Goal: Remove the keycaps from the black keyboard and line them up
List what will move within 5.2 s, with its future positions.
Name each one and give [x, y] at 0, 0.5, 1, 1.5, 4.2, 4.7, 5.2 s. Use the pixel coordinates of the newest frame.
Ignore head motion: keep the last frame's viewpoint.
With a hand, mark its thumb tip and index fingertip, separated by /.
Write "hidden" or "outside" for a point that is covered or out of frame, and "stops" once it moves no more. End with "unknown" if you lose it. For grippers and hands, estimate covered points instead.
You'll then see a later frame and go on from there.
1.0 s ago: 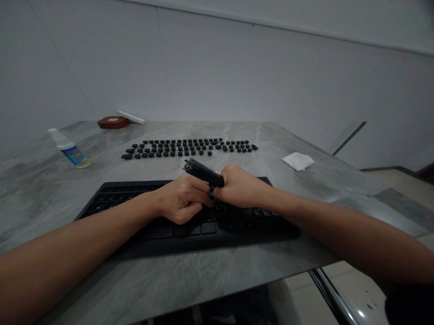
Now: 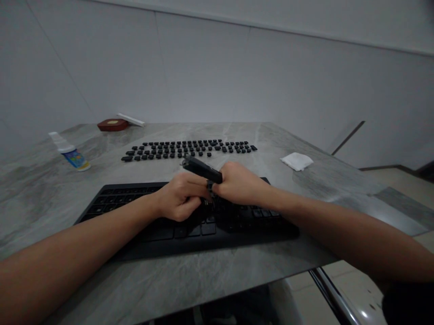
black keycap puller tool: [203, 170] [214, 177] [224, 146] [218, 158] [257, 136] [250, 165] [263, 156]
black keyboard: [191, 223] [191, 223] [191, 223] [191, 223] [191, 223] [182, 214] [211, 198]
wide black keycap: [210, 187] [203, 162] hidden hidden [218, 153] stops
left hand: [200, 199]/[213, 207] [205, 166]/[203, 155] [197, 159]/[197, 151] [185, 158]/[188, 151] [118, 155]/[130, 152] [124, 183]/[109, 203] [146, 177]/[132, 192]
right hand: [217, 189]/[221, 194] [211, 166]/[205, 162] [222, 148]/[214, 144] [228, 158]/[218, 153] [257, 148]/[259, 155] [249, 181]/[267, 183] [265, 165]/[275, 170]

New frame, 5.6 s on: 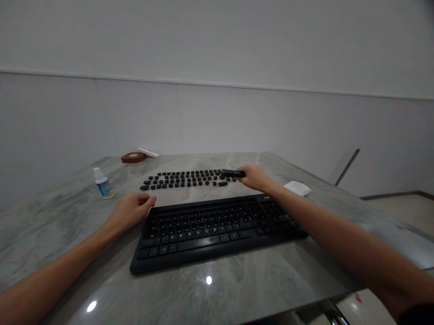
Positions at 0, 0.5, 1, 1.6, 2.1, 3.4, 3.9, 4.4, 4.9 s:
black keycap puller tool: [234, 173] [220, 175] [220, 177] [214, 179] [234, 162] [230, 168] [226, 169] [227, 168] [229, 166]
left hand: [157, 198]/[152, 209] [145, 195]/[142, 204] [146, 197]/[142, 206] [146, 197]/[143, 205] [145, 197]/[142, 205] [145, 197]/[141, 205] [144, 196]/[141, 204] stops
right hand: [238, 179]/[236, 179] [223, 183]/[224, 181] [224, 185]/[223, 182] [216, 184]/[216, 182] [232, 168]/[234, 170] [230, 175]/[235, 175] stops

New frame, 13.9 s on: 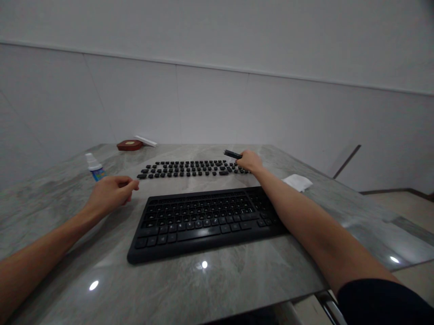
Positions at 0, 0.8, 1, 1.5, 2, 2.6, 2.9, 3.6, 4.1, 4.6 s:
black keycap puller tool: [233, 154] [233, 162] [233, 162] [233, 165] [233, 166] [232, 159] [231, 160] stops
right hand: [238, 162]/[240, 161] [238, 169]/[240, 168] [238, 169]/[240, 168] [238, 170]/[239, 169] [237, 174]/[239, 171] [237, 164]/[238, 163] [235, 166]/[236, 164] [235, 166]/[237, 165] [236, 166]/[239, 165] [237, 169]/[239, 169]

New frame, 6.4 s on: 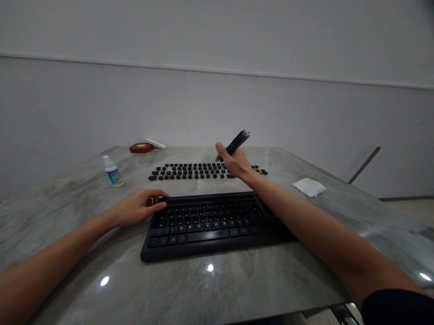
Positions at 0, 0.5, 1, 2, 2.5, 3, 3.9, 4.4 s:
black keycap puller tool: [237, 143] [192, 212] [193, 248] [190, 249] [191, 250] [189, 241] [174, 217] [163, 221]
left hand: [169, 203]/[170, 200] [165, 232]/[165, 233] [153, 233]/[152, 234] [141, 241]/[141, 243] [145, 236]/[143, 236] [151, 230]/[153, 231] [156, 228]/[157, 227] [151, 229]/[153, 229]
right hand: [216, 145]/[216, 163] [166, 216]/[172, 218] [163, 232]/[170, 226] [165, 242]/[152, 235] [169, 241]/[157, 237] [166, 238]/[162, 229] [158, 239]/[168, 236] [159, 234]/[170, 234]

